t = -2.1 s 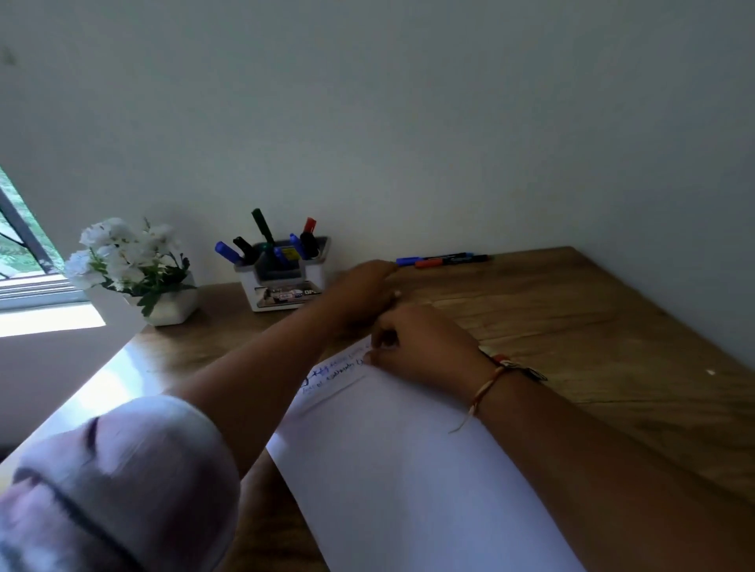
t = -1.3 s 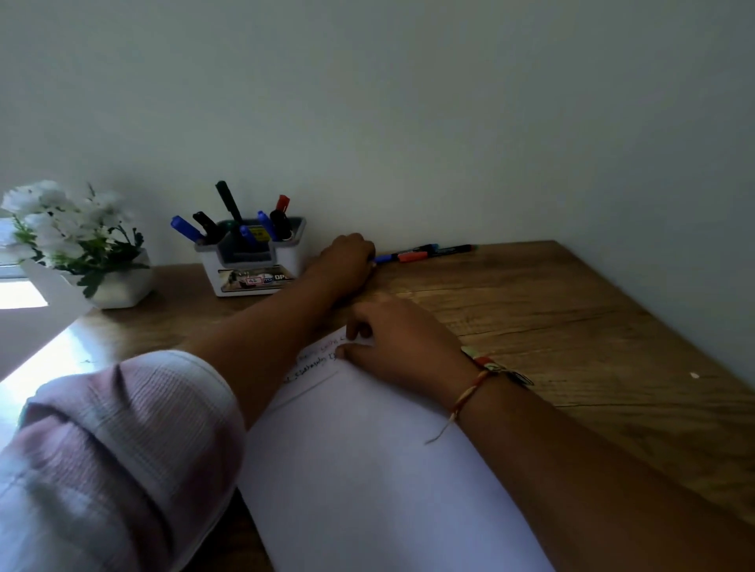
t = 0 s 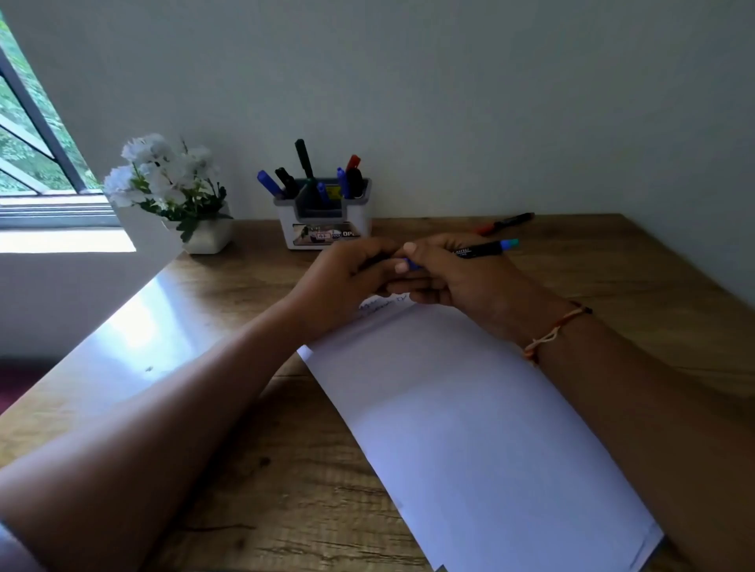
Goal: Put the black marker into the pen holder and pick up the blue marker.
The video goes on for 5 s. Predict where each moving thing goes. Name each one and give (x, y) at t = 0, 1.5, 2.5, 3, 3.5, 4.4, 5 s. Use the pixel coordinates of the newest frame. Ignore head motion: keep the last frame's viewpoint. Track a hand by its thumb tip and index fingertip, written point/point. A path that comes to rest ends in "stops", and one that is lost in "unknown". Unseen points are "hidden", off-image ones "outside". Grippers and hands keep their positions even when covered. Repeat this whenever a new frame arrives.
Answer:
paper strip with writing: (372, 311) (353, 333) (355, 335) (357, 334) (358, 334) (363, 332) (364, 331)
left hand: (399, 264)/(409, 259) (399, 313)/(404, 291) stops
right hand: (407, 241)/(394, 250) (417, 275)/(417, 286) (420, 276)/(421, 288) (421, 277)/(424, 288) (423, 276)/(424, 286) (426, 276)/(428, 285) (426, 274)/(429, 281)

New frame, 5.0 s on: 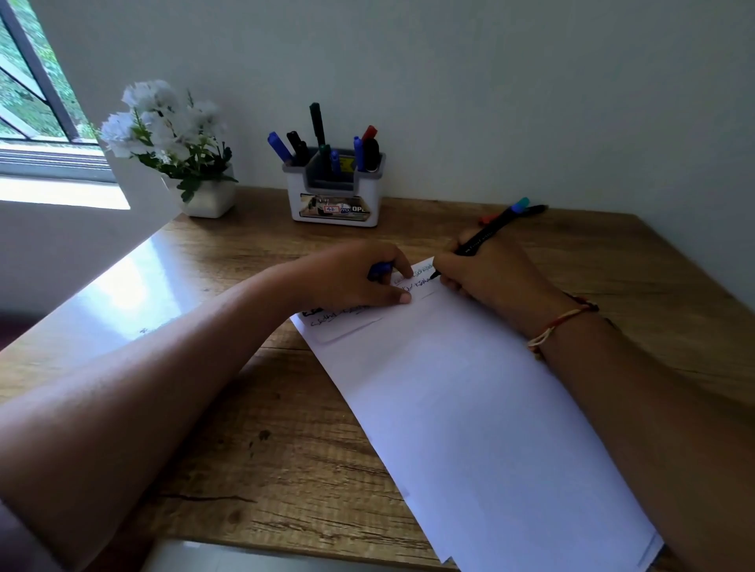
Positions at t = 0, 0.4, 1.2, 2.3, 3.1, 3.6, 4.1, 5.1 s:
blue-capped marker: (480, 237) (481, 238) (486, 234) (493, 232) (495, 216) (483, 223) (481, 225) (444, 226)
paper strip with writing: (369, 310) (370, 310) (371, 310) (374, 308) (378, 290) stops
left hand: (407, 297)/(412, 275) (408, 297)/(413, 275) (407, 296)/(412, 275) (409, 298)/(413, 275) (390, 267)/(393, 238) (394, 262)/(404, 225) (392, 264)/(407, 230) (405, 250)/(407, 232)
right hand: (438, 256)/(440, 265) (438, 255)/(444, 265) (445, 252)/(448, 263) (451, 248)/(456, 263) (441, 209)/(438, 229) (431, 216)/(424, 235) (429, 217)/(420, 237) (441, 210)/(434, 239)

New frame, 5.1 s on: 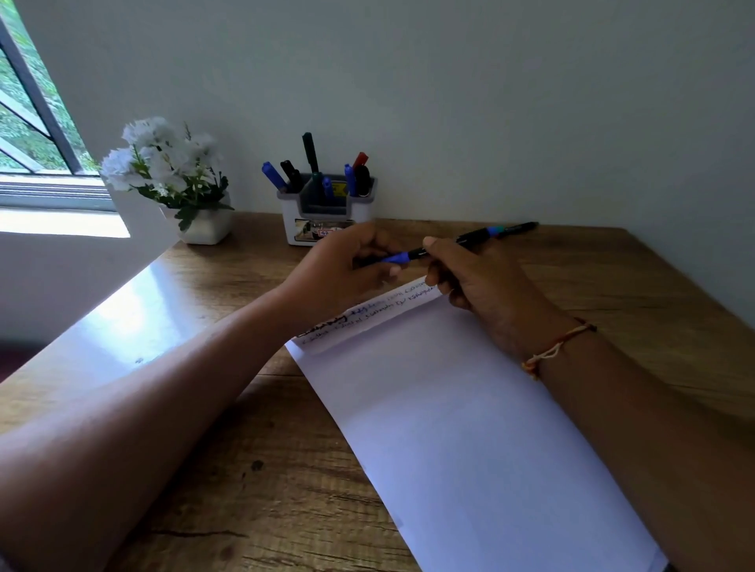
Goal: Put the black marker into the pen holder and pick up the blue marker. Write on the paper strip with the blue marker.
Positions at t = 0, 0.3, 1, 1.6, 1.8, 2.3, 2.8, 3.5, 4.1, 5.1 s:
blue-capped marker: (434, 249) (434, 253) (341, 159) (353, 152) (347, 182) hidden hidden hidden hidden hidden
red-capped marker: (507, 232) (507, 232) (507, 232) (507, 232) (507, 232) (507, 232) (507, 232) (485, 241) hidden (428, 290)
paper strip with writing: (372, 311) (372, 311) (372, 311) (368, 320) (366, 322) (386, 313) (375, 326) (384, 328) (364, 332) (342, 330)
white paper sheets: (470, 441) (470, 441) (470, 441) (470, 441) (470, 441) (470, 441) (478, 418) (486, 399) (463, 433) (417, 487)
left hand: (397, 272)/(399, 255) (398, 269)/(404, 256) (322, 174)/(318, 150) (348, 131)/(349, 115) (335, 151)/(350, 145) (401, 295)/(405, 284) (399, 313)/(407, 296) (398, 315)/(410, 298) (378, 324)/(401, 305) (381, 225)/(393, 252)
right hand: (430, 233)/(424, 262) (433, 227)/(433, 277) (438, 232)/(432, 274) (410, 261)/(432, 292) (407, 266)/(426, 296) (445, 248)/(448, 264) (477, 274)/(489, 264) (488, 261)/(476, 254) (443, 205)/(445, 212) (390, 233)/(373, 257)

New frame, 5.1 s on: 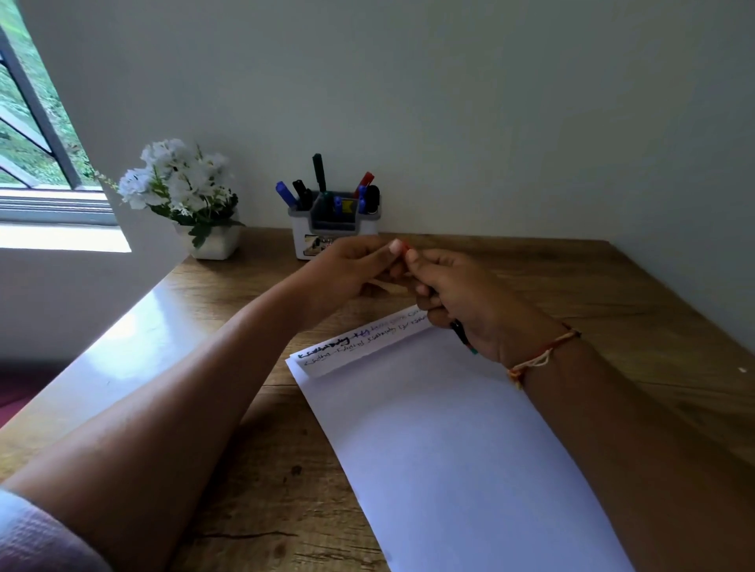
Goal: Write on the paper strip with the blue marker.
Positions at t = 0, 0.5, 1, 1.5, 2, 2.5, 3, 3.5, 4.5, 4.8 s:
red-capped marker: (439, 302) (427, 304) (437, 233) (370, 315) (369, 316) (369, 314) (370, 314) (373, 310) stops
paper strip with writing: (366, 340) (366, 340) (358, 346) (320, 370) (322, 376) (323, 376) (323, 374) (325, 371) stops
left hand: (397, 243)/(406, 267) (368, 215)/(388, 226) (335, 355)/(345, 337) (312, 358)/(343, 341) stops
right hand: (406, 250)/(390, 272) (404, 262)/(391, 273) (393, 256)/(374, 264) (329, 346)/(323, 350) (324, 354)/(325, 359) (326, 351)/(328, 360) (325, 353)/(328, 356) (329, 345)/(331, 352) (334, 342)/(339, 351) (335, 339)/(340, 348)

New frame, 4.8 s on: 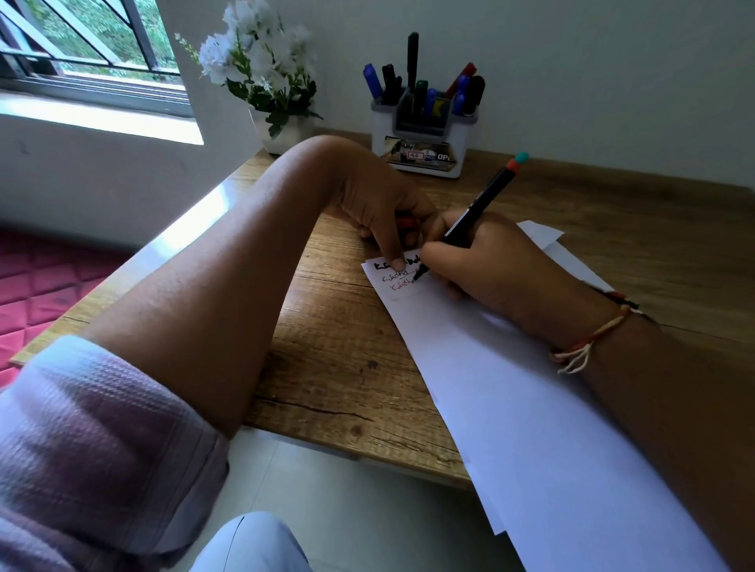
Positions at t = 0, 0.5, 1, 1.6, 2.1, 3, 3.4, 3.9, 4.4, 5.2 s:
red-capped marker: (471, 216) (473, 216) (477, 214) (479, 212) (482, 211) (488, 206) (559, 175) (556, 172) (555, 170) (519, 174)
paper strip with writing: (402, 278) (404, 278) (407, 279) (408, 277) (410, 277) (415, 275) (444, 256) stops
left hand: (393, 266)/(418, 253) (392, 264)/(417, 254) (391, 266)/(419, 254) (391, 267)/(421, 255) (390, 267)/(420, 255) (390, 267)/(423, 257) (422, 215)/(444, 198) (444, 204)/(458, 184) (446, 132)/(455, 141) (460, 134)/(473, 157)
right hand: (418, 246)/(424, 256) (422, 244)/(424, 250) (426, 244)/(429, 253) (428, 241)/(432, 253) (429, 239)/(436, 251) (440, 234)/(444, 246) (497, 174)/(499, 177) (530, 142)/(497, 167) (533, 140)/(498, 156) (515, 155)/(495, 145)

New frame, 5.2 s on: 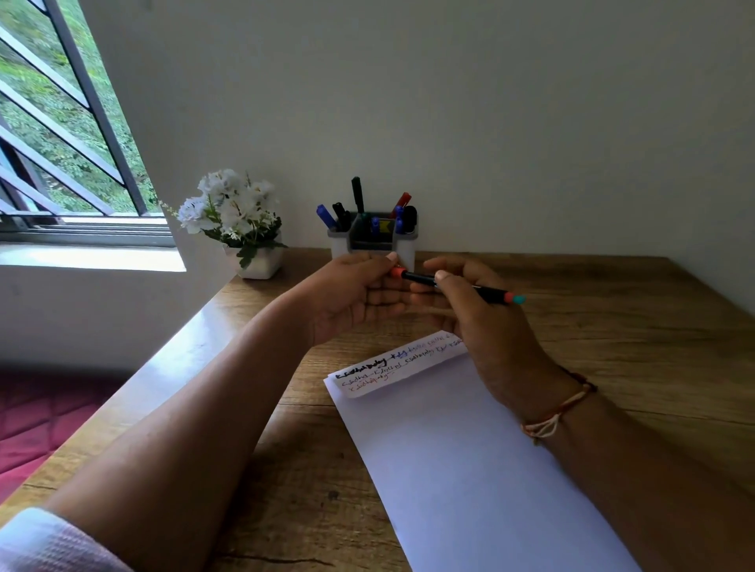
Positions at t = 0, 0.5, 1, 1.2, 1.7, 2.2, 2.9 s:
red-capped marker: (451, 285) (446, 277) (455, 277) (457, 264) (397, 180) (372, 201) (394, 213)
left hand: (397, 257)/(412, 274) (397, 254)/(405, 261) (400, 260)/(406, 254) (402, 244)/(405, 238) (380, 157)/(373, 145) (362, 178)/(367, 166) (389, 201)/(395, 197)
right hand: (442, 273)/(425, 266) (445, 270)/(428, 262) (461, 256)/(441, 269) (480, 236)/(444, 255) (436, 276)/(432, 300) (424, 286)/(425, 301) (418, 295)/(423, 310)

